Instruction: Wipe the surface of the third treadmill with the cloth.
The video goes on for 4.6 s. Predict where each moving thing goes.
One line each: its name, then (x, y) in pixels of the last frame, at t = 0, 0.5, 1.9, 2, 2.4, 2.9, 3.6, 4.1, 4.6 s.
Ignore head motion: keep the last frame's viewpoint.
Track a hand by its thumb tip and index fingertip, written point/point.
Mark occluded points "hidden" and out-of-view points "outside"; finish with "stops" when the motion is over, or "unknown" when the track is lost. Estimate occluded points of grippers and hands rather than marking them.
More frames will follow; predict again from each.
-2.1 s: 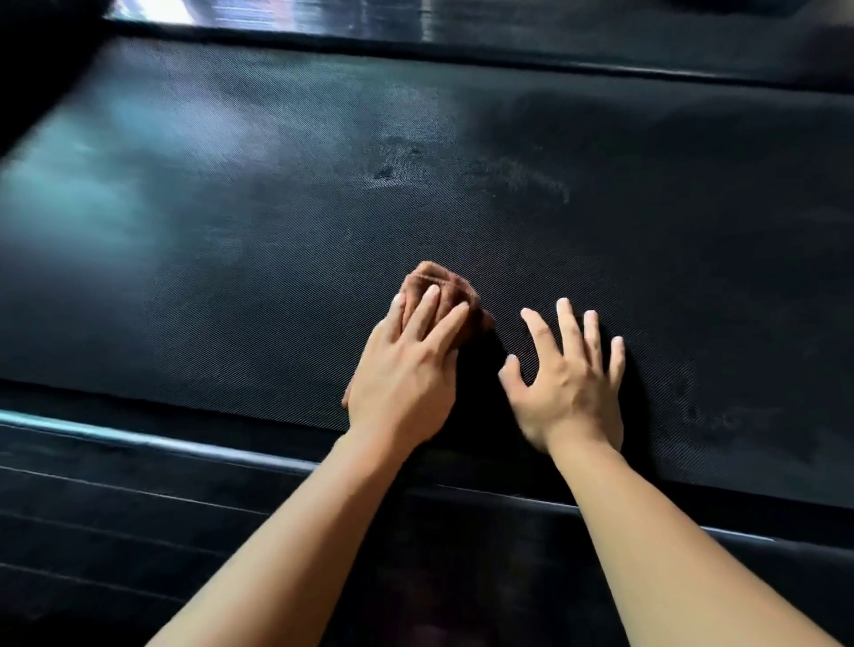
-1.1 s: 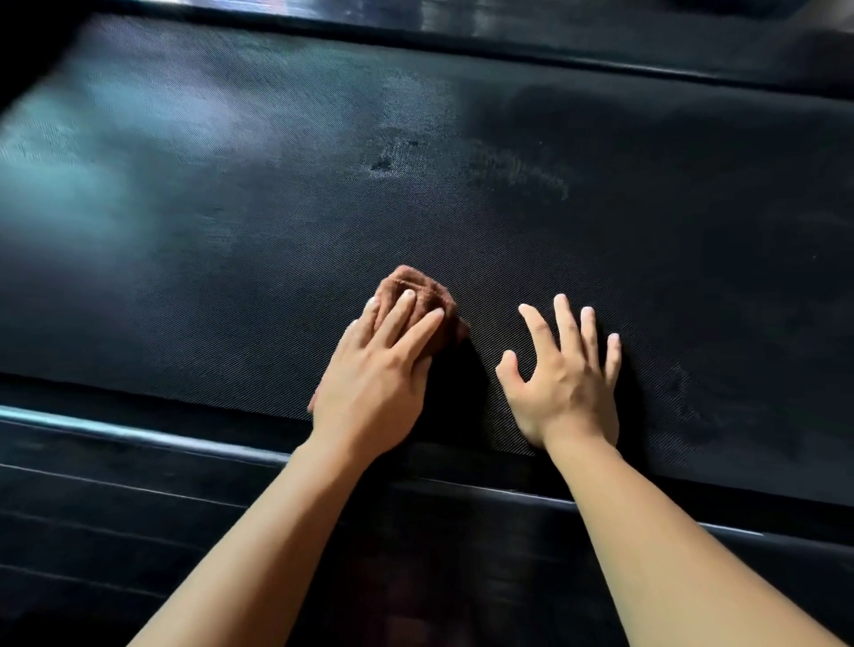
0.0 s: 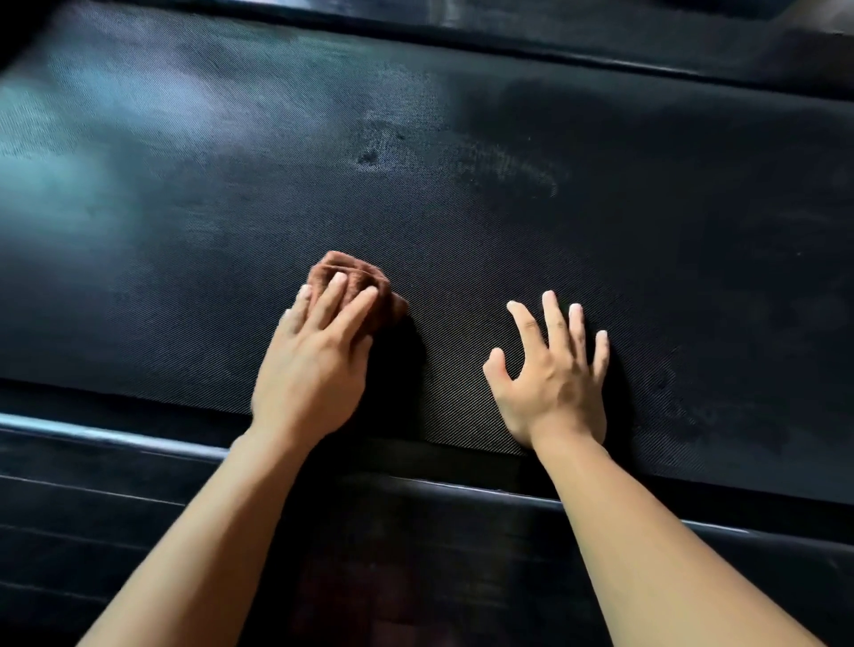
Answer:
brown cloth: (351, 285) (451, 215) (354, 285) (361, 266) (548, 236) (460, 312) (585, 321) (536, 195) (531, 309)
left hand: (364, 342)/(367, 293) (455, 255)/(467, 221) (374, 332)/(365, 279) (384, 303)/(373, 252) (560, 280)/(561, 233) (474, 371)/(467, 312) (601, 385)/(591, 327) (546, 245)/(549, 198) (536, 374)/(536, 319)
right hand: (498, 352)/(516, 303) (498, 352)/(516, 304) (504, 355)/(515, 308) (514, 357)/(519, 312) (643, 367)/(646, 329) (678, 378)/(686, 331) stops

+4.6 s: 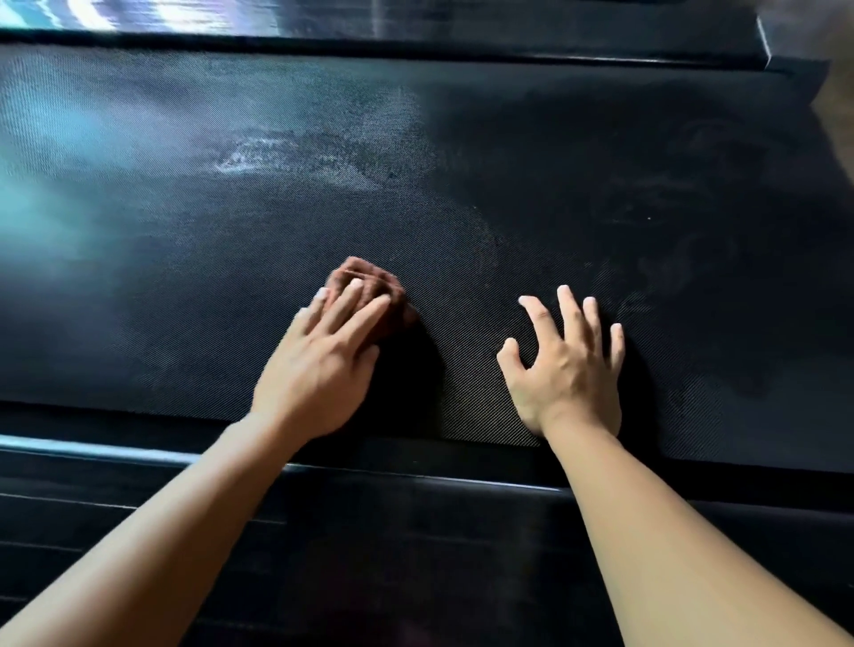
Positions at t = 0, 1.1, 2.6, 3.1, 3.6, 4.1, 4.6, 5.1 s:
brown cloth: (366, 289) (359, 247) (512, 312) (518, 207) (435, 272) (590, 226) (450, 265) (478, 233)
left hand: (369, 352)/(379, 300) (379, 296)/(374, 245) (526, 377)/(522, 320) (535, 256)/(530, 210) (451, 326)/(444, 273) (595, 282)/(600, 241) (466, 315)/(460, 262) (489, 277)/(493, 233)
right hand: (513, 344)/(528, 300) (517, 344)/(532, 304) (655, 358)/(665, 315) stops

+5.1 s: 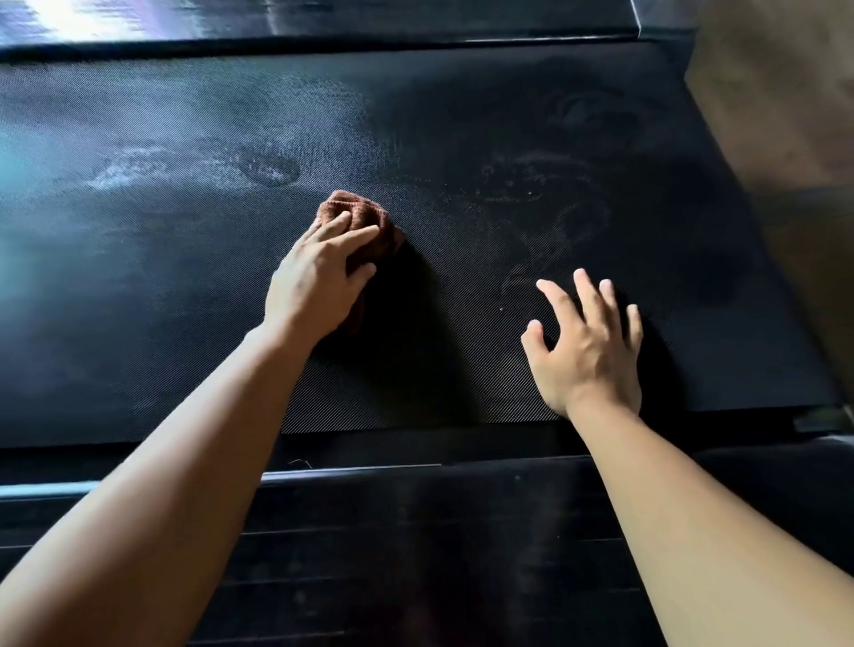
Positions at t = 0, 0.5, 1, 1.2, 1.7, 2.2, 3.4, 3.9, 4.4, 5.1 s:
brown cloth: (356, 224) (331, 212) (241, 192) (196, 183) (84, 181) (43, 140) (165, 89) (95, 123) (206, 68) (126, 77)
left hand: (375, 267)/(374, 223) (344, 254)/(347, 214) (250, 226)/(252, 182) (208, 216)/(208, 172) (105, 221)/(100, 186) (74, 154)/(75, 148) (194, 130)/(205, 103) (116, 156)/(118, 129) (218, 101)/(239, 82) (142, 110)/(153, 94)
right hand: (535, 326)/(546, 284) (537, 326)/(548, 285) (423, 279)/(436, 263) (361, 254)/(374, 233) (267, 218)/(278, 188) (277, 197)/(291, 165) (283, 193)/(305, 156) (283, 193)/(304, 158) (284, 193)/(305, 157) (274, 189)/(304, 156)

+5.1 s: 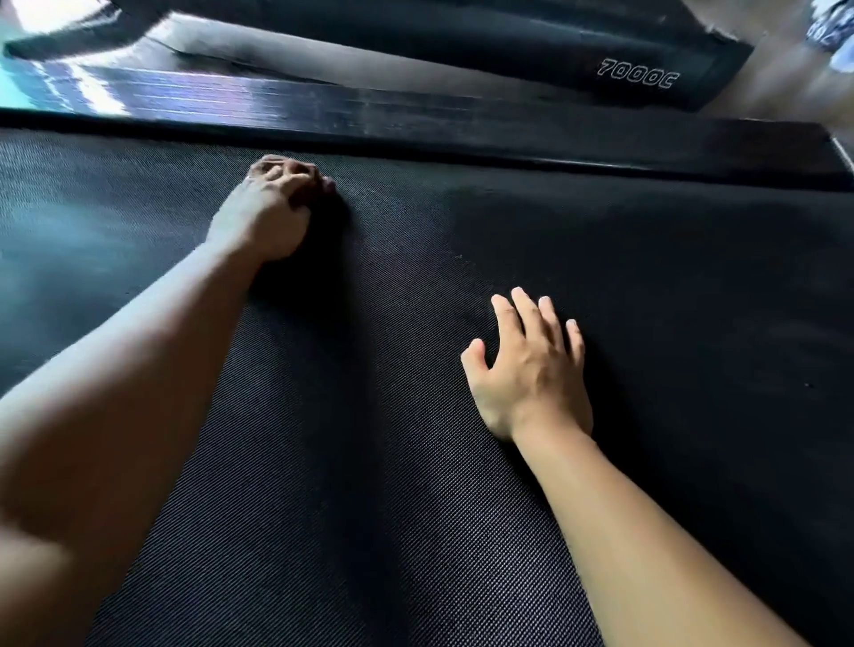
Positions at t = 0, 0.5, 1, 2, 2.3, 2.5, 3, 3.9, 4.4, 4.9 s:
brown cloth: (294, 175) (421, 267) (397, 227) (584, 253) (544, 303) (416, 259) (585, 217) (505, 179) (465, 242) (490, 167)
left hand: (306, 213)/(311, 191) (420, 322)/(432, 279) (411, 267)/(416, 227) (602, 299)/(604, 271) (547, 362)/(556, 311) (429, 307)/(423, 269) (594, 265)/(603, 239) (533, 209)/(523, 196) (471, 291)/(473, 251) (510, 193)/(511, 166)
right hand: (476, 339)/(500, 293) (476, 339)/(501, 291) (485, 342)/(504, 301) (647, 342)/(653, 307) stops

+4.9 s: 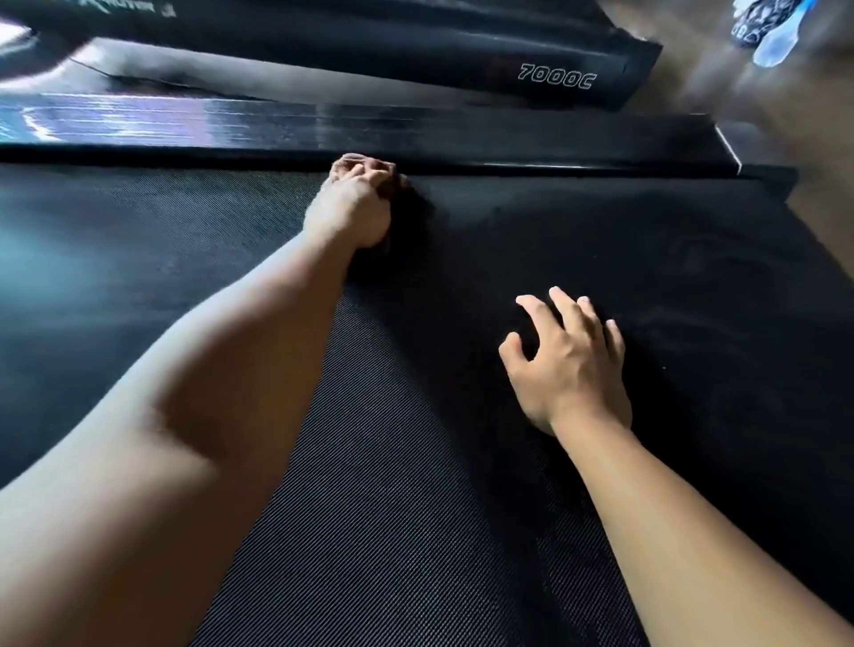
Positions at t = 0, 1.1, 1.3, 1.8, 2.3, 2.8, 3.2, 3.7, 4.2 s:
brown cloth: (367, 172) (444, 201) (470, 265) (310, 248) (391, 357) (372, 294) (376, 361) (420, 309) (317, 413)
left hand: (389, 197)/(392, 170) (455, 242)/(468, 216) (471, 310)/(488, 268) (333, 284)/(331, 243) (404, 425)/(406, 363) (392, 329)/(388, 276) (385, 420)/(392, 359) (436, 353)/(440, 302) (335, 478)/(339, 409)
right hand: (513, 335)/(523, 296) (513, 335)/(525, 296) (515, 334)/(526, 297) (515, 334)/(524, 298) (514, 334)/(525, 299) (514, 335)/(524, 299) (515, 335)/(525, 299) (513, 334)/(525, 298) (535, 373)/(535, 334)

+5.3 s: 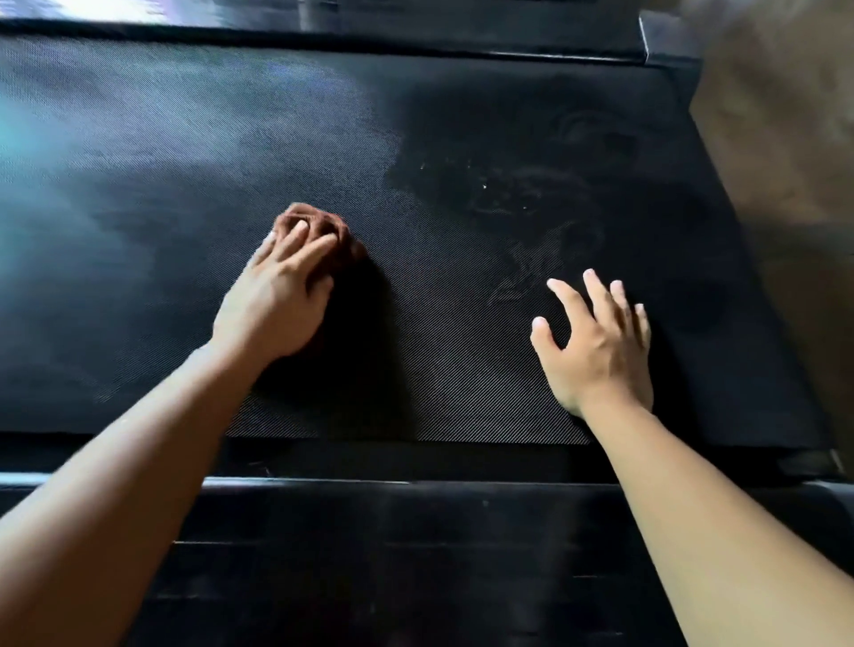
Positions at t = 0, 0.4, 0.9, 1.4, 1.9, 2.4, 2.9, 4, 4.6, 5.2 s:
brown cloth: (315, 236) (490, 195) (336, 257) (470, 257) (301, 261) (464, 285) (338, 226) (448, 226) (397, 264) (636, 311)
left hand: (326, 279)/(330, 238) (498, 244)/(505, 211) (350, 305)/(347, 258) (479, 311)/(481, 270) (323, 305)/(316, 256) (469, 347)/(473, 302) (357, 264)/(355, 214) (460, 270)/(465, 226) (406, 314)/(410, 268) (633, 379)/(638, 340)
right hand: (541, 322)/(555, 284) (541, 324)/(556, 285) (542, 322)/(556, 283) (545, 323)/(557, 282) (541, 322)/(554, 284) (548, 322)/(557, 282) (545, 322)/(556, 283) (547, 321)/(556, 283) (572, 346)/(576, 305) (694, 444)/(696, 385)

